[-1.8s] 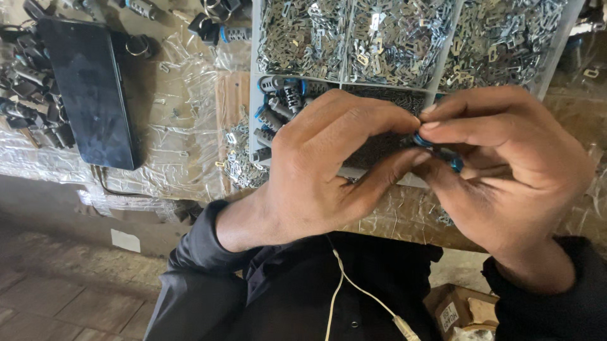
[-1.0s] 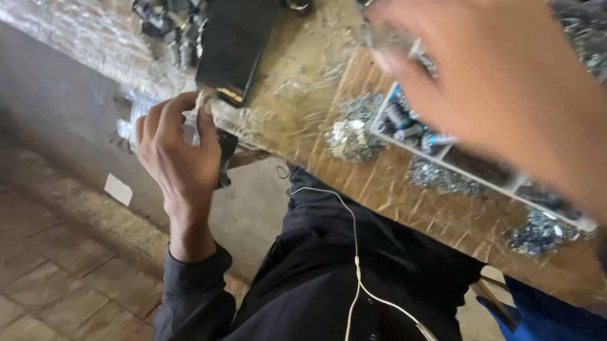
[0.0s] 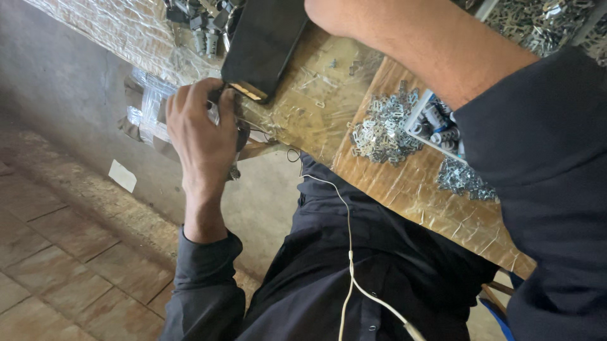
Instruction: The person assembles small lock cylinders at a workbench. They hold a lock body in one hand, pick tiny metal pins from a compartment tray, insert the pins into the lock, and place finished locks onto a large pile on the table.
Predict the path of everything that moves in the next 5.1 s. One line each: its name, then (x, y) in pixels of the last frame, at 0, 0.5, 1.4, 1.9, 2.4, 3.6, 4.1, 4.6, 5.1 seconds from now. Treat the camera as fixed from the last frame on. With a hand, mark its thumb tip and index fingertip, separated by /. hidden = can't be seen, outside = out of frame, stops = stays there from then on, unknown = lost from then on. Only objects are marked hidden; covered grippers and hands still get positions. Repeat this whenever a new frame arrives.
black smartphone: (267, 42) (253, 65) (257, 66) (257, 65) (266, 42) (310, 27) stops
grey lock cylinder with blue cap: hidden hidden hidden hidden hidden (582, 159) (558, 171) (552, 173) (573, 157)
thin black charging cable: (239, 118) (236, 134) (230, 130) (233, 131) hidden hidden (280, 106) stops
left hand: (226, 91)/(218, 84) (213, 118)/(207, 110) (219, 116)/(213, 109) (216, 108)/(203, 118) (272, 95)/(229, 47) (502, 147)/(517, 129) (553, 163)/(566, 145) (540, 171)/(551, 158) (528, 153)/(531, 136)
right hand: (296, 47)/(282, 14) (278, 62)/(257, 24) (303, 55)/(287, 13) (286, 56)/(269, 17) (415, 30)/(428, 7) (597, 162)/outside (549, 179)/(580, 152) (544, 184)/(576, 162) (558, 172)/(599, 145)

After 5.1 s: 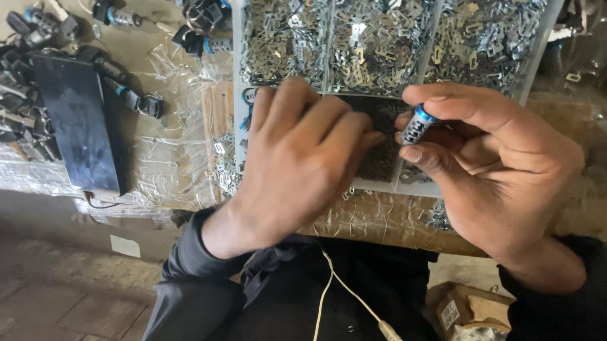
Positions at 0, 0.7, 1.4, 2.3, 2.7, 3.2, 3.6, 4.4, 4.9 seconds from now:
grey lock cylinder with blue cap: (416, 126) (414, 148) (417, 125) (414, 131) (416, 132) (415, 144) (412, 150) (350, 130) (356, 134)
left hand: (378, 136)/(367, 122) (384, 158)/(386, 143) (367, 140)/(373, 128) (376, 136)/(375, 116) (356, 134)/(372, 112) (385, 158)/(380, 142) (381, 165)/(379, 149) (315, 129)/(311, 118) (328, 127)/(332, 115)
right hand: (412, 144)/(430, 107) (405, 152)/(431, 129) (413, 141)/(432, 107) (408, 143)/(429, 110) (410, 147)/(434, 112) (408, 153)/(434, 131) (404, 157)/(434, 139) (351, 150)/(361, 124) (351, 154)/(362, 122)

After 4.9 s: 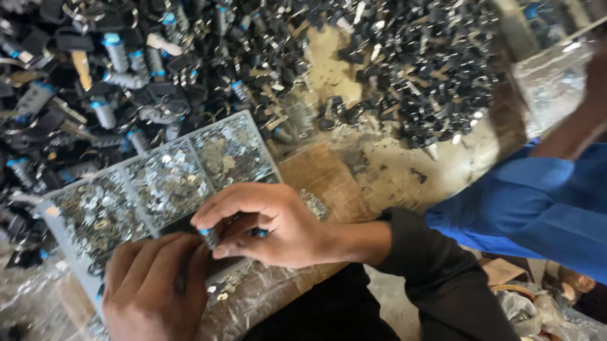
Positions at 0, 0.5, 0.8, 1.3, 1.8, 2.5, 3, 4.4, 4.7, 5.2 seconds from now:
grey lock cylinder with blue cap: (210, 237) (246, 222) (249, 224) (211, 243) (363, 261) (344, 286) (332, 285) (339, 229) (337, 262) (332, 277)
black-headed keys on a ring: hidden hidden hidden hidden hidden hidden (401, 124) (325, 244) stops
left hand: (198, 242)/(192, 233) (223, 243)/(207, 237) (233, 244)/(217, 246) (165, 269)/(150, 267) (220, 280)/(236, 254) (363, 90)/(373, 76) (378, 124)/(380, 115) (285, 293)/(290, 283) (277, 318)/(283, 309) (304, 314)/(312, 307)
right hand: (218, 252)/(205, 228) (253, 232)/(244, 208) (252, 231)/(253, 212) (223, 254)/(210, 227) (359, 282)/(367, 249) (345, 298)/(350, 274) (333, 300)/(340, 276) (337, 247)/(348, 219) (336, 282)/(349, 244) (332, 295)/(338, 265)

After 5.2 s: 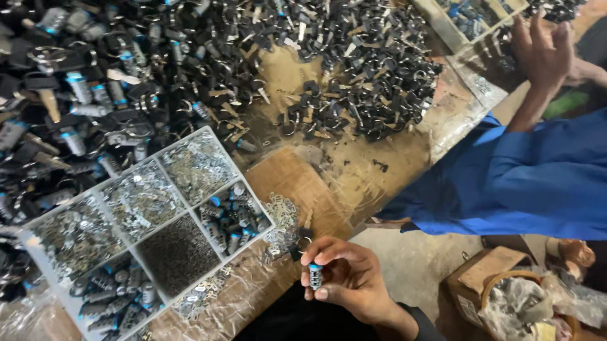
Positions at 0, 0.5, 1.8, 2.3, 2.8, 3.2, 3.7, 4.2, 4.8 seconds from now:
grey lock cylinder with blue cap: (316, 276) (314, 274) outside (339, 329) (319, 325) outside (290, 338) outside (292, 325)
left hand: (305, 326)/(311, 317) (308, 322)/(315, 312) outside/(255, 313) (291, 301)/(273, 270) (297, 331)/(287, 321) outside/(254, 335) (226, 336)/(179, 322) outside/(205, 336) (278, 337)/(262, 328)
right hand: (319, 294)/(320, 263) (316, 292)/(318, 260) outside/(309, 327) outside/(339, 311) (327, 339)/(315, 310) outside/(291, 337) outside/(283, 325) outside/(282, 331) outside/(288, 311)

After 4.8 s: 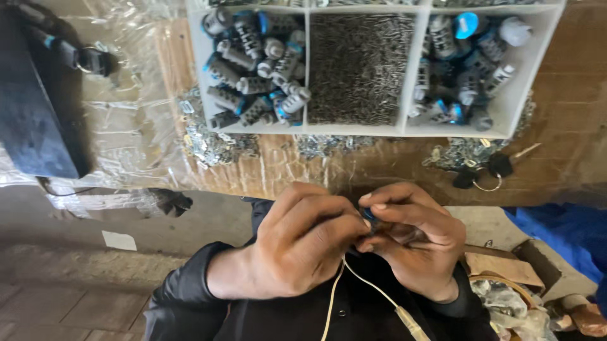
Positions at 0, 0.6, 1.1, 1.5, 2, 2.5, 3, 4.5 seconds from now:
grey lock cylinder with blue cap: (368, 221) (341, 235) (382, 233) (359, 236) (444, 242) (442, 249) (398, 236) (368, 223)
left hand: (360, 229)/(361, 217) (297, 203)/(274, 165) (312, 219)/(324, 218) (357, 268)/(360, 257) (408, 194)/(425, 157) (381, 213)/(384, 168) (325, 225)/(332, 215) (322, 231)/(338, 222)
right hand: (365, 239)/(374, 207) (342, 254)/(345, 219) (374, 252)/(390, 214) (365, 255)/(370, 227) (433, 261)/(456, 232) (434, 271)/(456, 241) (391, 252)/(412, 217) (365, 241)/(373, 204)

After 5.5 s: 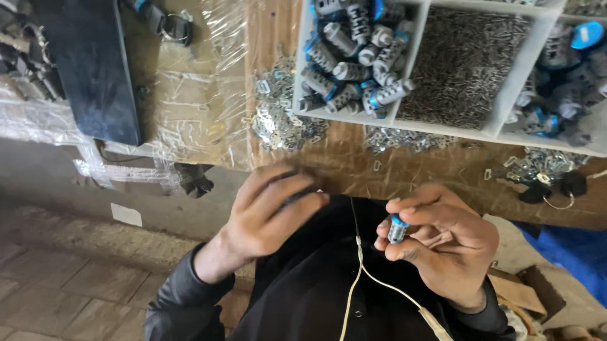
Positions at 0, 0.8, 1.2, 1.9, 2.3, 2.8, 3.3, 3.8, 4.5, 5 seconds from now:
grey lock cylinder with blue cap: (397, 229) (501, 237) (403, 199) hidden hidden hidden hidden hidden hidden hidden
black-headed keys on a ring: (561, 189) (561, 189) (407, 201) hidden hidden hidden hidden hidden hidden hidden
grey lock cylinder with blue cap: hidden hidden hidden hidden hidden (530, 58) (577, 55) (519, 62) (520, 70) (501, 89)
left hand: (325, 199)/(325, 193) (457, 195)/(487, 172) (389, 201)/(407, 181) (325, 88)/(339, 56) (361, 134)/(417, 75) (405, 97)/(408, 87) (431, 86)/(422, 84) (468, 94)/(480, 64) (453, 83)/(457, 64) (487, 89)/(494, 69)
right hand: (390, 240)/(403, 209) (502, 250)/(509, 230) (414, 206)/(414, 194) (450, 139)/(481, 100) (493, 121)/(489, 111) (532, 86)/(552, 26) (600, 79)/outside (527, 75)/(541, 39) (504, 88)/(541, 40) (497, 103)/(531, 69)

